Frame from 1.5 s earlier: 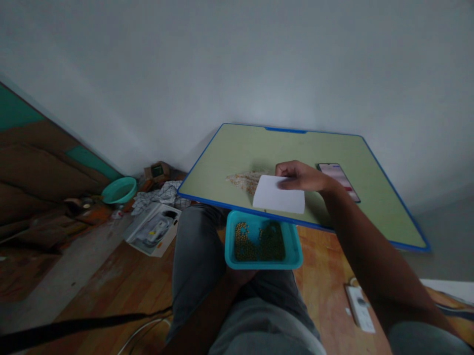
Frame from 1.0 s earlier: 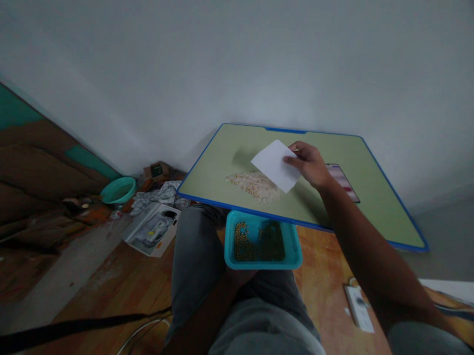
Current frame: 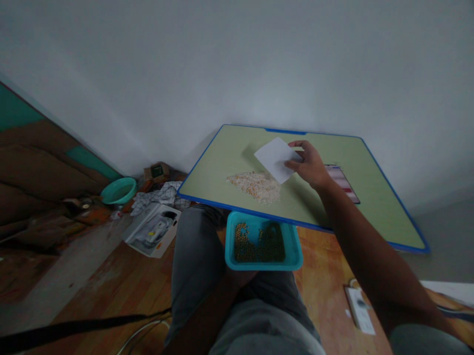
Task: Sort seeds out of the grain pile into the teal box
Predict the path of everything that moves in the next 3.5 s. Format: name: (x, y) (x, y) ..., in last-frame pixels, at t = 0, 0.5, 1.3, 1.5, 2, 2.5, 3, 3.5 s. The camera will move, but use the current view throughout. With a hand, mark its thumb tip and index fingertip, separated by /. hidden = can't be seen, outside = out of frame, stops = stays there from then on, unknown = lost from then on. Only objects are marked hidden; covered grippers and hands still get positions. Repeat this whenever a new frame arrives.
white paper card: (277, 160) (267, 170) (265, 176) (265, 176) (267, 177) (270, 176) (271, 181) (270, 181)
right hand: (284, 165)/(289, 147) (277, 174)/(277, 155) (274, 179)/(270, 161) (274, 179)/(270, 161) (275, 177)/(269, 161) (277, 175)/(270, 161) (277, 178)/(269, 166) (276, 179)/(268, 167)

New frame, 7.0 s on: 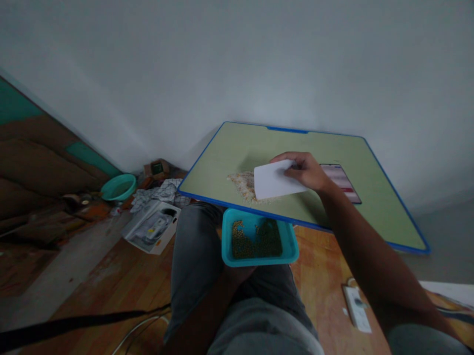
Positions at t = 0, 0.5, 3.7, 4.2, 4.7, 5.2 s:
right hand: (284, 175)/(272, 166) (277, 178)/(268, 169) (278, 177)/(269, 168) (278, 179)/(269, 171) (278, 176)/(269, 167) (275, 179)/(267, 171)

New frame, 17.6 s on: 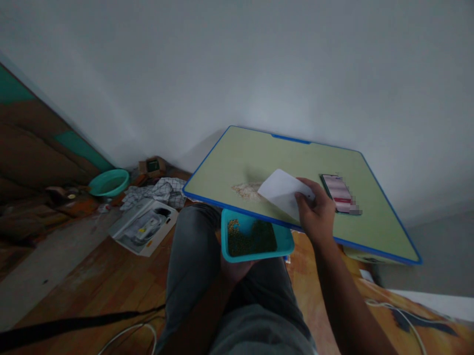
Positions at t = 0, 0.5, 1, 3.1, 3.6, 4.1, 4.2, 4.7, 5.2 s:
white paper card: (284, 192) (290, 193) (289, 196) (280, 203) (280, 202) (287, 196) (288, 194) (286, 196) (296, 185)
teal plastic box of seeds: (256, 237) (261, 239) (262, 239) hidden hidden (266, 241) (266, 241) (265, 242) (262, 243)
right hand: (296, 194)/(295, 182) (302, 195)/(300, 182) (301, 197)/(297, 185) (293, 203)/(287, 191) (292, 202)/(287, 191) (300, 197)/(297, 185) (298, 195)/(295, 184) (299, 196)/(296, 184) (310, 186)/(308, 173)

